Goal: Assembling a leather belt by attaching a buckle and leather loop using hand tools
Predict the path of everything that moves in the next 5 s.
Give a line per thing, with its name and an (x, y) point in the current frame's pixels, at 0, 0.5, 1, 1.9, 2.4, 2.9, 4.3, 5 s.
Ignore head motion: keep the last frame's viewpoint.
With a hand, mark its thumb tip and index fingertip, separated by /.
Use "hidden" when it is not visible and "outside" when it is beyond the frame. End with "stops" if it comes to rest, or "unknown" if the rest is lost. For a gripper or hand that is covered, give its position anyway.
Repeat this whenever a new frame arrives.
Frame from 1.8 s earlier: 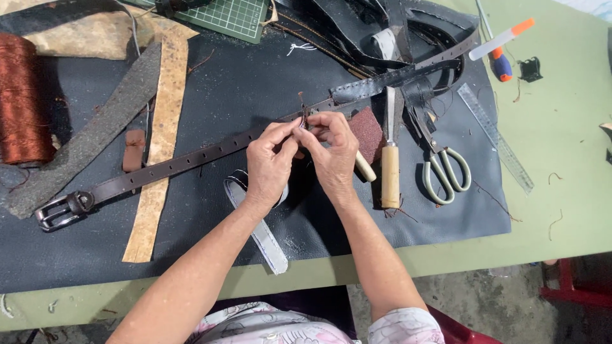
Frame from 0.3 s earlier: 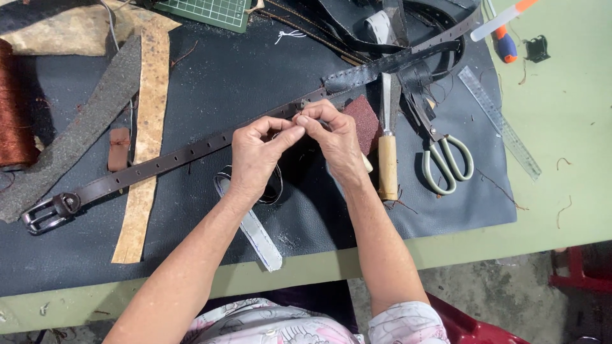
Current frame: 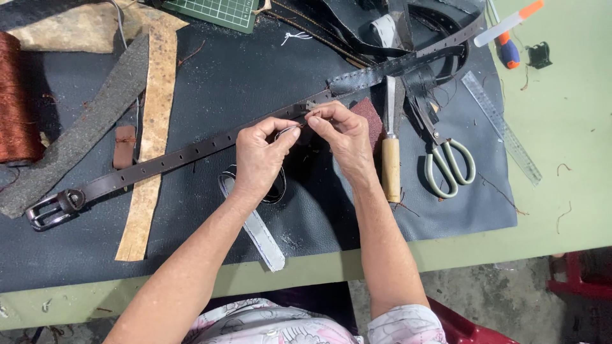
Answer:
wooden-handled awl: (365, 155) (365, 155) (365, 155) (365, 155) (365, 155) (365, 155) (312, 139) (287, 142)
left hand: (297, 133)/(297, 124) (286, 131)/(287, 124) (283, 115)/(290, 114) (285, 128)/(291, 115) (288, 121)/(289, 118) (284, 119)/(284, 118) (258, 97)/(254, 95) (269, 105)/(265, 103)
right hand: (309, 119)/(309, 117) (306, 114)/(304, 116) (302, 116)/(302, 116) (299, 123)/(301, 120) (302, 117)/(302, 121) (291, 118)/(293, 117) (324, 143)/(320, 127) (299, 147)/(293, 127)

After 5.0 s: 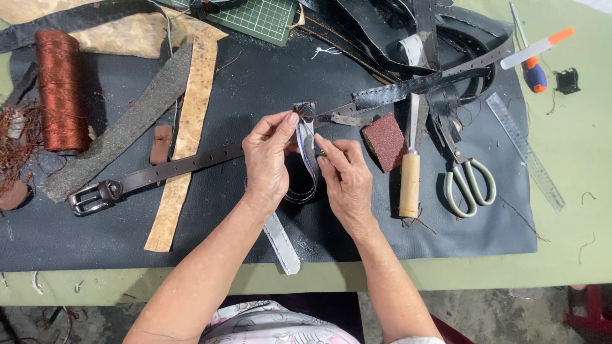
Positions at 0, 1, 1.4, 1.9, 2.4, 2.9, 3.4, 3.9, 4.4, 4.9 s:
black leather strap with pale grey backing: (308, 194) (307, 196) (307, 197) (310, 197) (307, 196) (306, 194) (312, 197) (317, 201) (316, 204) (310, 200)
wooden-handled awl: (322, 151) (320, 149) (314, 148) (319, 144) (327, 148) (341, 150) (347, 155) (355, 150) (369, 145) (372, 130)
left hand: (298, 115)/(294, 112) (297, 119)/(295, 118) (295, 122)/(292, 121) (299, 121)/(295, 121) (296, 115)/(291, 114) (290, 112)/(288, 111) (309, 121)/(306, 119) (318, 133)/(315, 130) (326, 141)/(323, 137) (314, 130)/(309, 125)
right hand: (323, 156)/(319, 137) (315, 156)/(315, 134) (314, 153)/(311, 134) (318, 151)/(315, 133) (321, 156)/(317, 137) (331, 155)/(329, 132) (319, 155)/(331, 137) (329, 140)/(333, 147) (336, 137)/(341, 138) (362, 131)/(360, 116)

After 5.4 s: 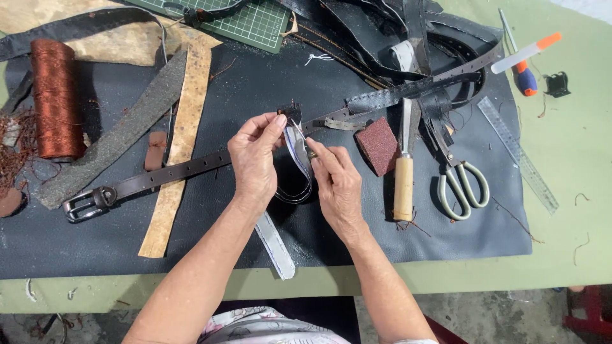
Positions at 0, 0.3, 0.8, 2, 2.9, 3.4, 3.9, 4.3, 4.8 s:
left hand: (285, 117)/(279, 114) (290, 119)/(283, 116) (291, 119)/(287, 117) (288, 116)/(285, 116) (286, 116)/(283, 115) (285, 117)/(277, 115) (299, 127)/(286, 114) (293, 118)/(290, 114) (295, 122)/(292, 120)

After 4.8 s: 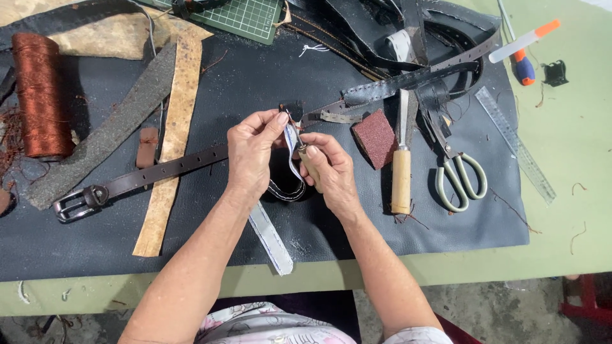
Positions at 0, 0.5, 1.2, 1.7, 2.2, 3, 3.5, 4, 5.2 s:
wooden-handled awl: (305, 155) (313, 149) (315, 146) (308, 148) (305, 148) (311, 144) (309, 144) (311, 156) (312, 159)
left hand: (290, 115)/(287, 114) (293, 117)/(288, 114) (287, 117)/(288, 117) (289, 116)/(289, 113) (286, 116)/(285, 115) (302, 128)/(297, 116) (292, 119)/(288, 115) (297, 123)/(292, 118) (297, 124)/(294, 120)
right hand: (309, 150)/(304, 138) (305, 146)/(307, 135) (313, 145)/(309, 131) (313, 148)/(304, 130) (311, 147)/(303, 134) (312, 144)/(307, 125) (302, 146)/(302, 125) (306, 126)/(306, 127) (301, 106)/(306, 107)

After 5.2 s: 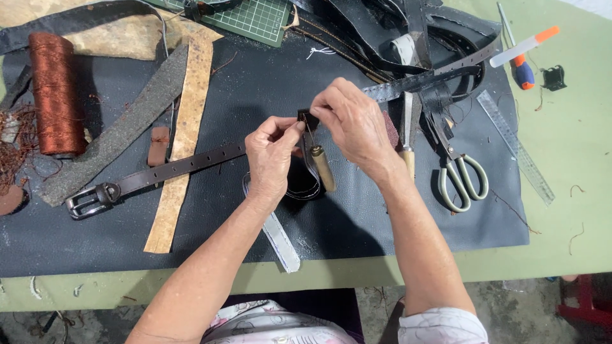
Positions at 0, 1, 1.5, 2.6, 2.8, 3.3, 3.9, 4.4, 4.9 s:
black leather strap with pale grey backing: (310, 193) (304, 196) (300, 199) (293, 195) stops
wooden-handled awl: (319, 159) (314, 149) (319, 150) (326, 153) (335, 147) (320, 158) (327, 149) (339, 156) (331, 149)
left hand: (305, 125)/(302, 121) (291, 119)/(287, 116) (295, 122)/(294, 119) (297, 119)/(298, 118) (298, 119)/(301, 117) (294, 116)/(298, 116) (301, 126)/(304, 114) (303, 137)/(314, 133) (303, 141)/(309, 125)
right hand: (311, 107)/(316, 108) (310, 152)/(307, 134) (322, 154)/(312, 140) (317, 155)/(315, 140) (330, 145)/(325, 136) (324, 153)/(307, 142) (322, 149)/(315, 133) (323, 156)/(317, 147) (319, 143)/(318, 139)

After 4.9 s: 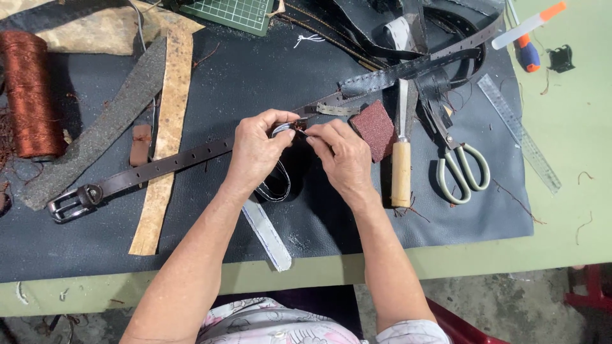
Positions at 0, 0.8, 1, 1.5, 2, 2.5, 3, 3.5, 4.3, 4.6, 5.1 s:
black leather strap with pale grey backing: (284, 191) (284, 194) (285, 193) (285, 194) (285, 193) (279, 195) (266, 198) (247, 200) (271, 193) (274, 193) (281, 194)
wooden-handled awl: (320, 141) (317, 141) (315, 143) (323, 142) (309, 139) (321, 139) (315, 141) (320, 153) (322, 164) (323, 140) (327, 142)
left hand: (291, 134)/(297, 117) (295, 129)/(295, 113) (292, 126)/(294, 110) (295, 121)/(295, 114) (277, 111)/(281, 110) (282, 113)/(284, 113) (289, 121)/(290, 123) (294, 134)/(294, 138) (292, 124)/(293, 120) (293, 124)/(293, 121) (296, 116)/(296, 119)
right hand: (308, 136)/(307, 131) (308, 133)/(307, 135) (310, 138)/(302, 135) (313, 135)/(307, 132) (301, 134)/(296, 124) (312, 129)/(302, 126) (312, 136)/(306, 135) (310, 149)/(304, 148) (310, 140)/(305, 122) (311, 131)/(305, 123) (317, 130)/(300, 119)

